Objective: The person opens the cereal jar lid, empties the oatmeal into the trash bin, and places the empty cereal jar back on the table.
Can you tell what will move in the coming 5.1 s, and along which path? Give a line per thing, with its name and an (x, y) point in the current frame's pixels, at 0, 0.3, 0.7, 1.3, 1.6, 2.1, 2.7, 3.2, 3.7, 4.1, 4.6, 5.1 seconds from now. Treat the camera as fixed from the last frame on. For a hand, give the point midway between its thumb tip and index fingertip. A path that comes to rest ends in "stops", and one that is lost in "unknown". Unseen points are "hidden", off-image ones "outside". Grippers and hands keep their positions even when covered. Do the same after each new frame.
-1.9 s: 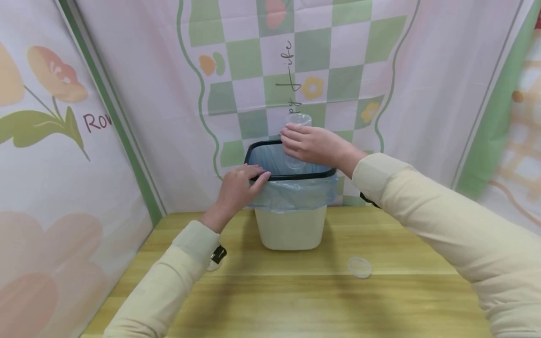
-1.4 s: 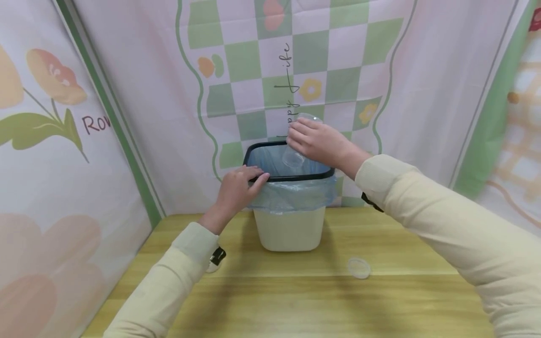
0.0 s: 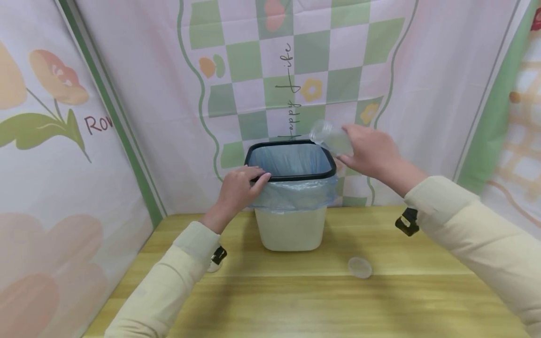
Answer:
clear plastic jar: (331, 139) (345, 150) (359, 169) (360, 201) (352, 222) (337, 244) (334, 251) stops
left hand: (280, 174) (279, 175) (280, 175) (280, 175) (280, 175) (280, 175) (280, 175) (279, 175) (279, 175) (279, 174) (271, 169) (244, 173)
right hand: (352, 143) (362, 154) (371, 175) (368, 207) (358, 223) (346, 245) (342, 252) (343, 251) (344, 251) (350, 249) (354, 249) (357, 252)

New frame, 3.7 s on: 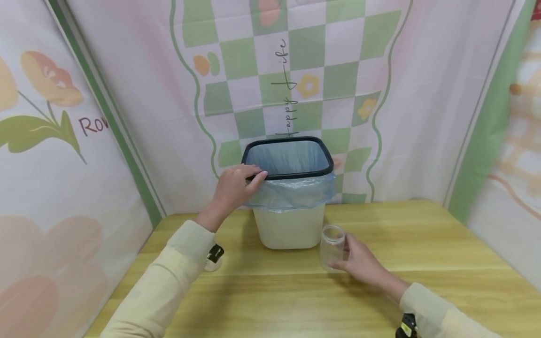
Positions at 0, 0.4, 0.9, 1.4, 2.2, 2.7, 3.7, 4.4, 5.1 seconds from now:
clear plastic jar with oatmeal: (212, 266) (212, 266) (212, 266) (212, 266) (212, 266) (212, 266) (210, 251) (218, 253) (247, 263)
round translucent jar lid: hidden hidden hidden (203, 234) (203, 234) (203, 234) (203, 235) (213, 237) (247, 242)
left hand: (276, 173) (276, 172) (268, 168) (240, 172) (211, 206) (208, 221) (221, 244) (230, 249) (258, 258)
right hand: (343, 249) (349, 247) (353, 247) (356, 249) (356, 264) unknown

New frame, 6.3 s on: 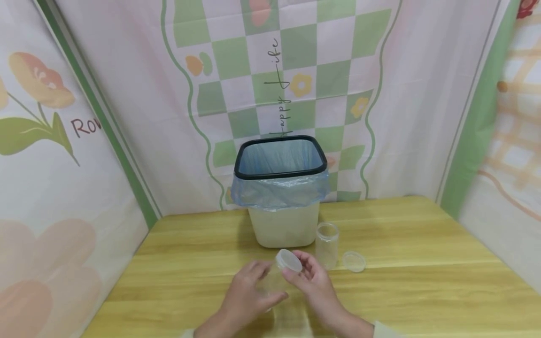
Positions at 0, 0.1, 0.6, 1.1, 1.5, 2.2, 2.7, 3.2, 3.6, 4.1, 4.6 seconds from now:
clear plastic jar with oatmeal: (277, 283) (277, 283) (279, 284) (280, 286) (281, 292) (281, 291) (282, 287) (281, 290) (280, 296) (282, 296) (281, 290)
left hand: (292, 281) (293, 282) (295, 282) (296, 285) (299, 288) (299, 286) (300, 283) (300, 287) (297, 295) (298, 296) (299, 288)
right hand: (298, 261) (298, 261) (297, 263) (298, 264) (299, 267) (303, 263) (303, 263) (300, 267) stops

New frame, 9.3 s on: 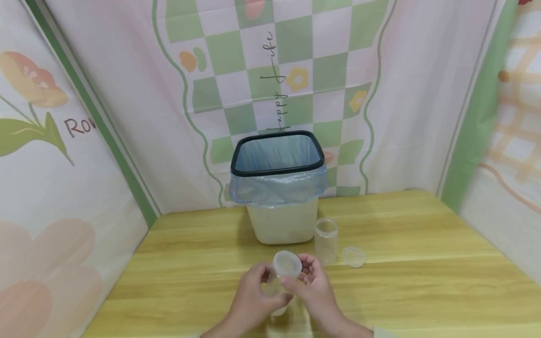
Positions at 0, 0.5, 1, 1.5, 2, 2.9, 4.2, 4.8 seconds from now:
round translucent jar lid: (287, 264) (291, 270) (290, 265) (292, 259) (304, 250) (337, 243) (353, 265) (353, 269)
right hand: (300, 267) (298, 269) (298, 266) (303, 258) (314, 249) (344, 241) (362, 265) (363, 269)

